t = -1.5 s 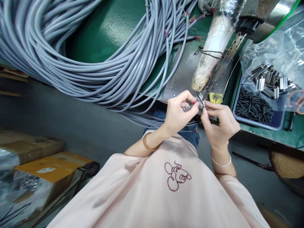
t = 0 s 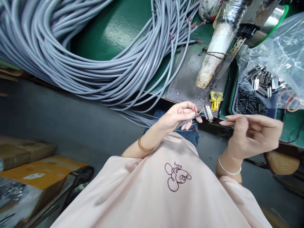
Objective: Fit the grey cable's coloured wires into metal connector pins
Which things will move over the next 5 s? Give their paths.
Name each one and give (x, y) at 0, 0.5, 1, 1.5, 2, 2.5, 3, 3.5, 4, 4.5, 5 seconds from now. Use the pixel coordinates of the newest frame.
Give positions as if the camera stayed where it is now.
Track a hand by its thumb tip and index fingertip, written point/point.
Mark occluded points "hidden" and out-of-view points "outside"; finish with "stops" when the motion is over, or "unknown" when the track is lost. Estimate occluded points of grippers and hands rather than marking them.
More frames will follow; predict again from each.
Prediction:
grey cable with coloured wires: (188, 120) (191, 115) (191, 106) (190, 104) (190, 103) (189, 106) (189, 107) (191, 104) (190, 107) (193, 120) (201, 125)
metal multi-pin connector: (209, 113) (206, 106) (205, 101) (205, 99) (205, 96) (204, 100) (204, 99) (205, 96) (202, 101) (208, 115) (219, 115)
left hand: (198, 114)/(194, 112) (203, 111)/(196, 111) (203, 106)/(196, 107) (199, 103)/(197, 105) (200, 101)/(199, 103) (199, 105)/(197, 106) (199, 104)/(197, 107) (198, 100)/(200, 103) (196, 104)/(198, 107) (204, 120)/(204, 120) (203, 126)/(204, 131)
right hand: (240, 116)/(247, 114) (209, 115)/(211, 117) (207, 112)/(209, 115) (207, 109)/(209, 111) (207, 106)/(209, 108) (205, 110)/(207, 112) (206, 109)/(207, 111) (206, 105)/(208, 106) (203, 110)/(205, 112) (211, 118)/(215, 119) (224, 116)/(228, 116)

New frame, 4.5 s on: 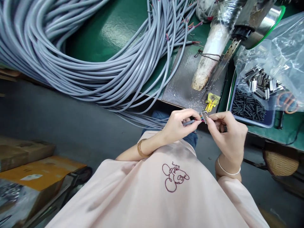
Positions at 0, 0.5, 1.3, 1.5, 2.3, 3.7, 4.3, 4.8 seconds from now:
grey cable with coloured wires: (189, 122) (198, 127) (193, 122) (195, 122) (195, 118) (189, 118) (189, 121) (192, 121)
metal multi-pin connector: (205, 117) (216, 117) (200, 123) (202, 122) (211, 115) (208, 119) (209, 118) (209, 116)
left hand: (200, 122)/(200, 122) (199, 128)/(200, 133) (197, 129)/(194, 129) (196, 125)/(195, 125) (199, 119)/(200, 116) (195, 119)/(198, 120) (196, 122)/(197, 120) (200, 119)/(202, 116)
right hand: (208, 120)/(211, 121) (220, 118)/(224, 119) (200, 127)/(199, 122) (204, 125)/(204, 125) (245, 100)/(250, 100) (212, 113)/(210, 117) (201, 120)/(200, 121) (207, 121)/(206, 113)

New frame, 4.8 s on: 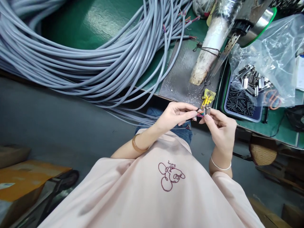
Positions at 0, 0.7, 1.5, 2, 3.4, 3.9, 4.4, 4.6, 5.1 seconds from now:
grey cable with coloured wires: (190, 116) (189, 112) (186, 106) (185, 101) (187, 96) (186, 99) (186, 103) (184, 101) (188, 96)
metal multi-pin connector: (207, 111) (206, 109) (199, 101) (199, 95) (198, 91) (198, 95) (197, 99) (196, 98) (199, 92)
left hand: (199, 113)/(199, 111) (199, 114)/(199, 112) (198, 107)/(191, 108) (195, 100)/(193, 102) (196, 97)/(193, 100) (194, 100)/(193, 102) (194, 104)/(192, 106) (194, 102)/(191, 104) (196, 96)/(193, 98)
right hand: (205, 116)/(203, 108) (225, 111)/(221, 103) (213, 109)/(216, 111) (203, 105)/(206, 107) (200, 100)/(202, 103) (201, 103)/(203, 105) (227, 111)/(228, 110) (228, 111)/(241, 105) (203, 103)/(205, 104)

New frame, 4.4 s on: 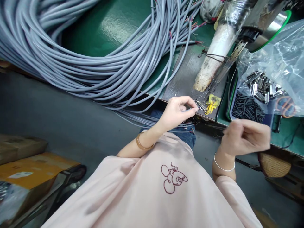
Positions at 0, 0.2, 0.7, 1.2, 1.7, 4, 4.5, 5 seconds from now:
grey cable with coloured wires: (188, 110) (187, 108) (188, 104) (186, 105) (187, 107) (183, 133) stops
metal multi-pin connector: (200, 105) (200, 104) (201, 99) (200, 100) (200, 100) (193, 132) stops
grey cable with coloured wires: hidden hidden hidden hidden hidden (155, 56) (185, 127) (190, 123)
metal multi-pin connector: hidden hidden hidden hidden hidden hidden (255, 77) (275, 100)
left hand: (198, 110)/(195, 111) (198, 108)/(195, 109) (199, 102)/(197, 104) (198, 103)/(196, 105) (197, 104)/(197, 107) (187, 74)/(183, 63) (183, 126)/(189, 128) (193, 127)/(198, 124)
right hand: (232, 120)/(233, 118) (233, 120)/(247, 115) (207, 109)/(208, 110) (205, 108)/(206, 110) (204, 108)/(205, 110) (261, 86)/(266, 87) (252, 87)/(253, 86) (276, 102)/(286, 103)

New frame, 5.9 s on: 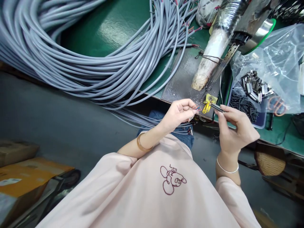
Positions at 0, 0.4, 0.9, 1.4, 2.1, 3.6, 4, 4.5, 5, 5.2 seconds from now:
grey cable with coloured wires: (191, 111) (190, 111) (195, 116) (191, 114) (188, 112) (190, 109) (189, 108) (191, 104) stops
metal multi-pin connector: (217, 108) (201, 114) (210, 112) (206, 113) (200, 112) (204, 106) (203, 106) (202, 103) stops
left hand: (200, 112)/(194, 112) (201, 114)/(195, 114) (205, 119)/(199, 119) (203, 116)/(196, 116) (200, 114)/(194, 114) (198, 110)/(193, 109) (199, 110)/(192, 112) (200, 106)/(193, 109) (199, 105)/(192, 107) (200, 104)/(192, 106)
right hand: (218, 116)/(220, 114) (204, 125)/(197, 121) (216, 120)/(218, 121) (209, 121)/(211, 122) (201, 122)/(198, 119) (207, 114)/(209, 115) (206, 113)/(209, 114) (205, 110)/(207, 111) (204, 109)/(207, 109) (205, 109)/(207, 108)

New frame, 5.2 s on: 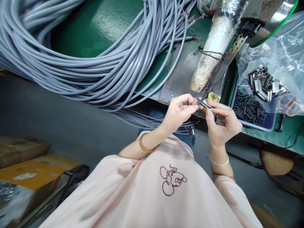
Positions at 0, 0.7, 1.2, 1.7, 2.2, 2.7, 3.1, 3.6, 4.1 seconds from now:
grey cable with coloured wires: (190, 104) (190, 105) (188, 109) (188, 109) (187, 108) (187, 108) (187, 108) (188, 114) (186, 114)
metal multi-pin connector: (204, 104) (203, 106) (202, 109) (201, 106) (202, 103) (202, 103) (202, 103) (204, 111) (203, 113)
left hand: (200, 106)/(192, 109) (199, 108)/(191, 109) (199, 111)/(193, 110) (200, 110)/(190, 112) (198, 106)/(190, 107) (198, 107)/(191, 109) (199, 107)/(191, 108) (190, 115)/(192, 111) (191, 114)/(190, 110)
right hand: (206, 111)/(208, 111) (205, 112)/(207, 113) (206, 113)/(209, 115) (204, 114)/(207, 114) (204, 111)/(206, 111) (204, 111)/(207, 112) (205, 111)/(208, 113) (207, 117)/(209, 119) (203, 120)/(205, 123)

